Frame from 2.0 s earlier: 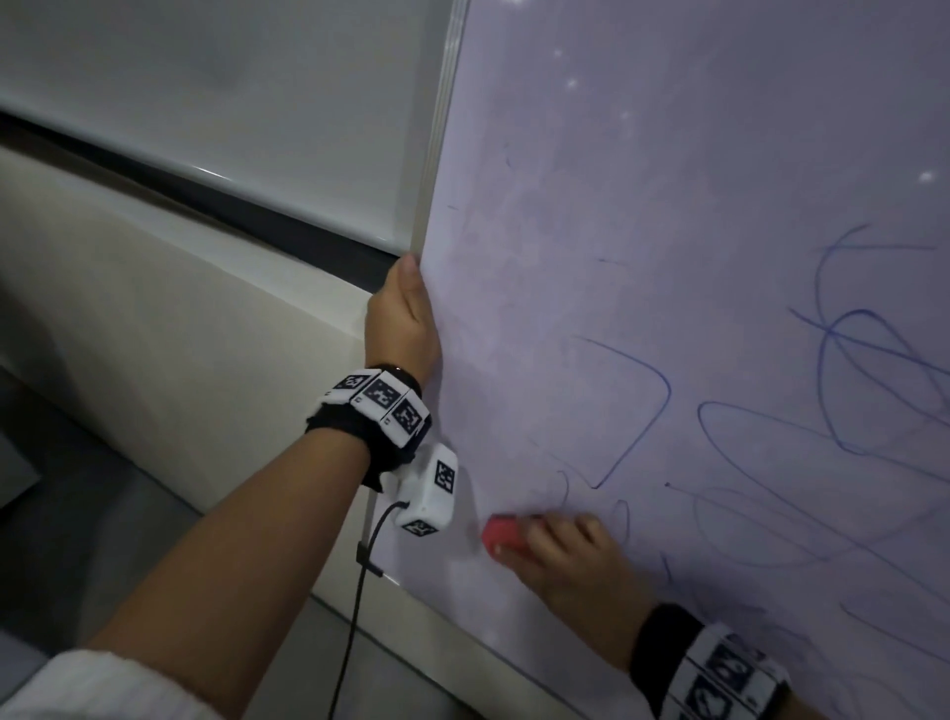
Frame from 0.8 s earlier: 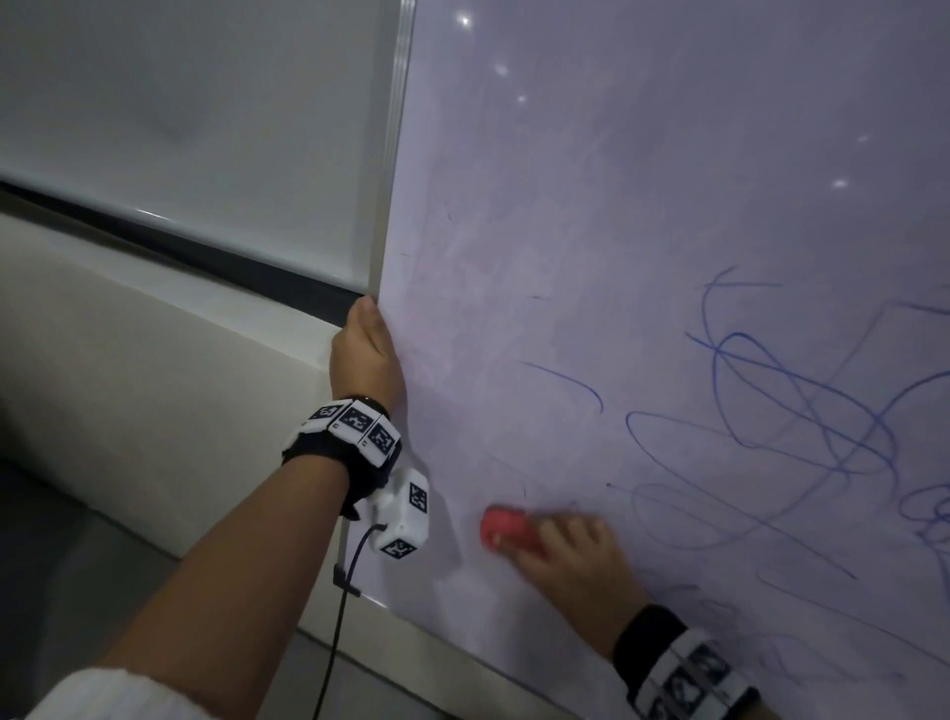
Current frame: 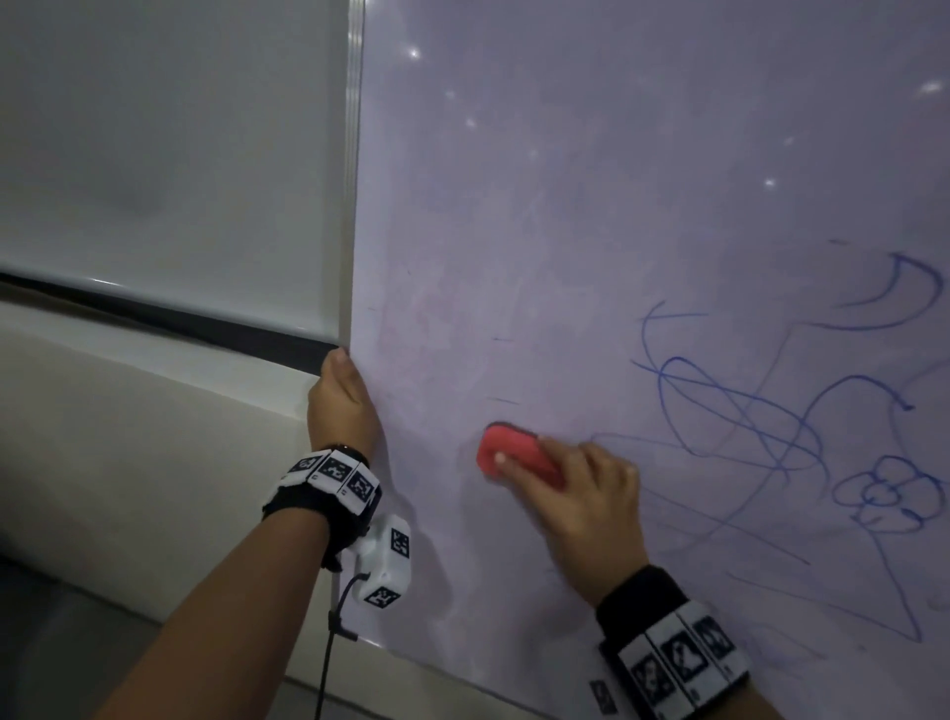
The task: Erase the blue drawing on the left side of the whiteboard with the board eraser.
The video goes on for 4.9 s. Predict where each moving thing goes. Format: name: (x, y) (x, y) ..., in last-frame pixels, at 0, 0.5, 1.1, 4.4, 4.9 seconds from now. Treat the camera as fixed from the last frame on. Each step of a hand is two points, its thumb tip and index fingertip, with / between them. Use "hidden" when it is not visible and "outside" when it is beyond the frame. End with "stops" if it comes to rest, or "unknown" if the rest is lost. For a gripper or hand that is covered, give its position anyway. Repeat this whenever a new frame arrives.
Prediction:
red board eraser: (520, 456) (543, 320) (512, 271) outside outside
left hand: (331, 348)/(353, 363) (332, 351)/(353, 367) (341, 347)/(362, 375) (330, 71)/(369, 152) unknown
right hand: (529, 476)/(503, 448) (534, 353)/(531, 306) (507, 310)/(486, 272) outside unknown

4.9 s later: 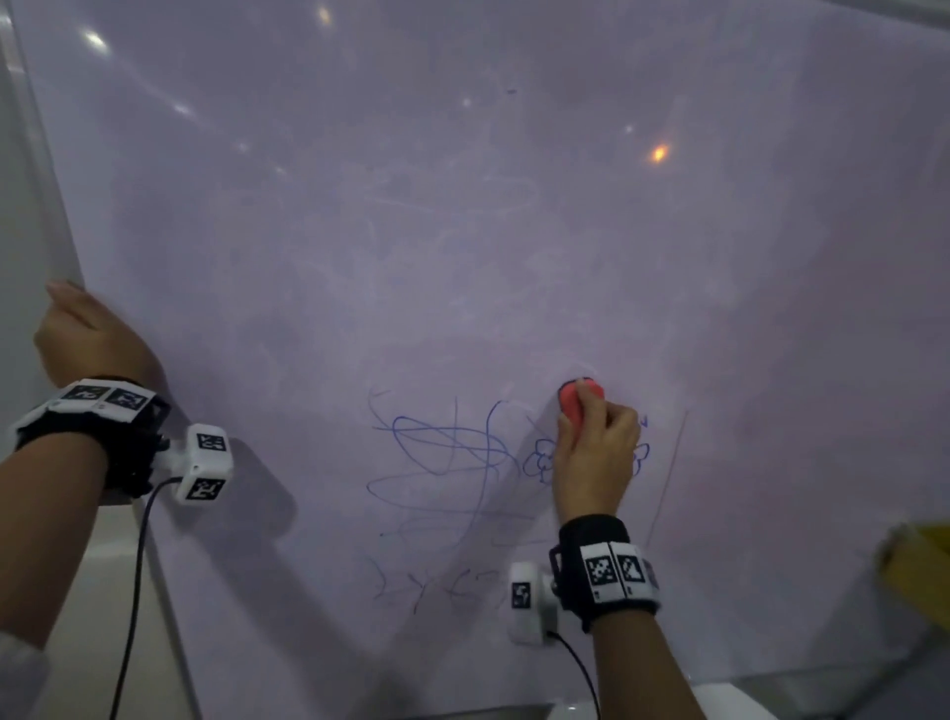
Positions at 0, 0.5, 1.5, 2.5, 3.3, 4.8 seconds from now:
red board eraser: (596, 396) (623, 426) (474, 349) (423, 479) (493, 457) (617, 468)

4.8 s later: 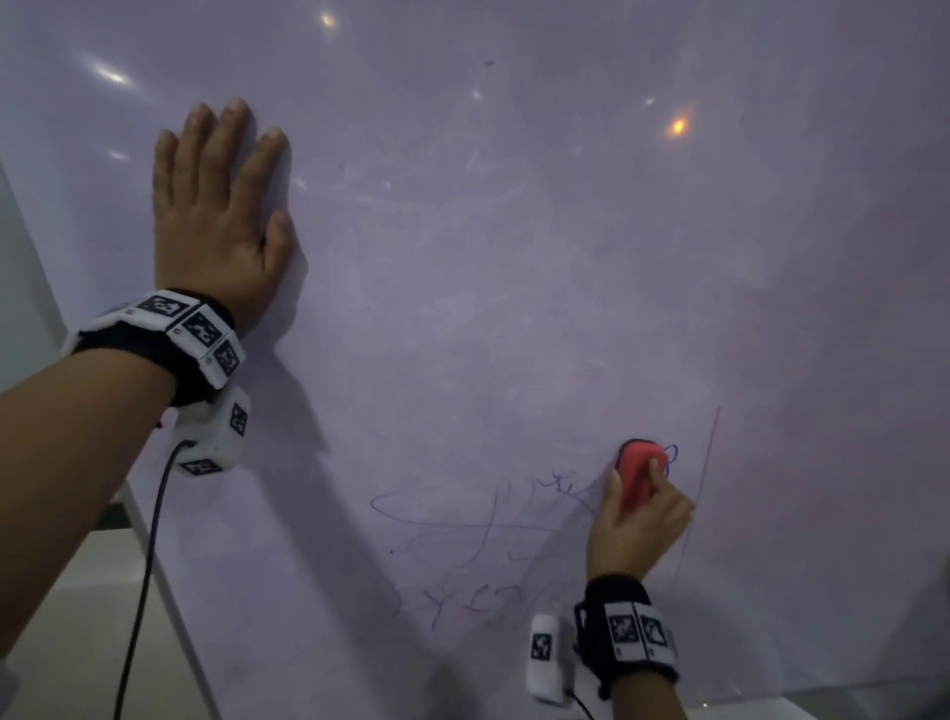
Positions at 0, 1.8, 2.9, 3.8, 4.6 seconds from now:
red board eraser: (641, 474) (596, 425) (400, 505) (396, 608) (471, 512)
left hand: (275, 197)/(261, 118) (266, 196)/(256, 122) (274, 195)/(258, 120) (270, 194)/(248, 122) (349, 361)/(334, 305)
right hand: (611, 468)/(638, 460) (578, 439)/(596, 424) (420, 519)/(385, 505) (413, 605)/(385, 607) (466, 520)/(459, 503)

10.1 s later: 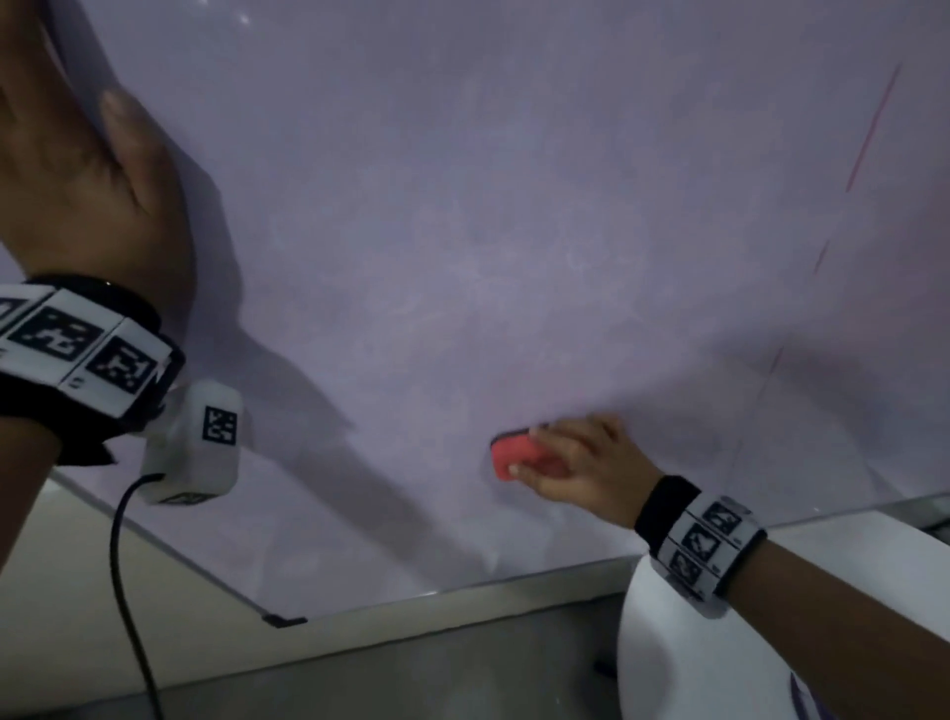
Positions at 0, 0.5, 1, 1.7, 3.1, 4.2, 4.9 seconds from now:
red board eraser: hidden hidden (698, 281) outside outside hidden hidden

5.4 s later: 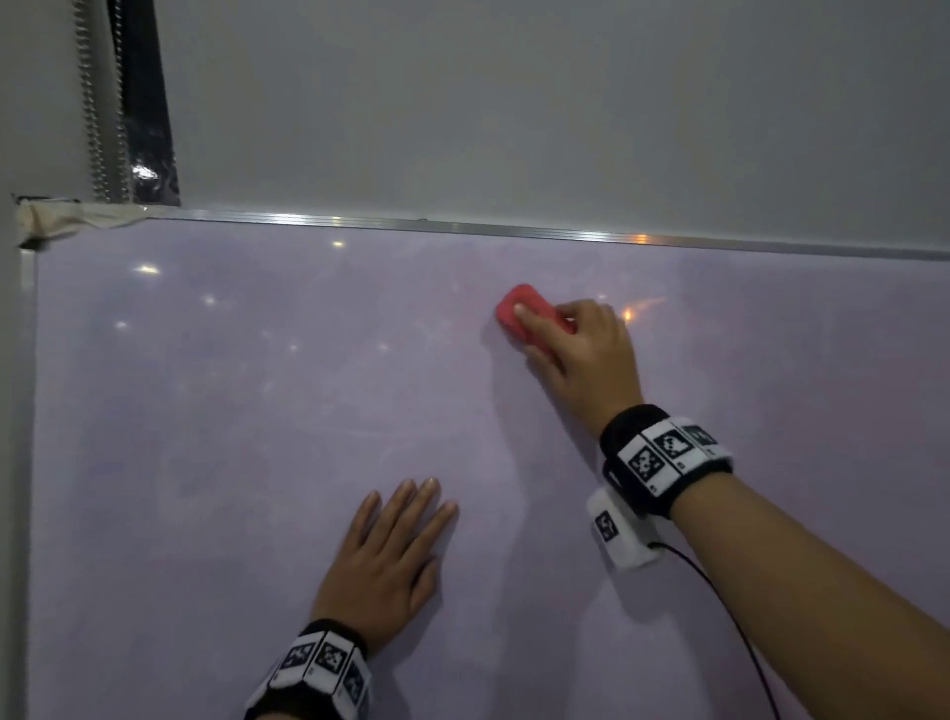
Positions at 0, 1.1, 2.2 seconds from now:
red board eraser: (533, 318) (918, 353) outside
left hand: (432, 549)/(447, 492) (793, 476)/(778, 424) (796, 482)/(787, 431)
right hand: (522, 346)/(514, 310) (902, 370)/(901, 337) outside

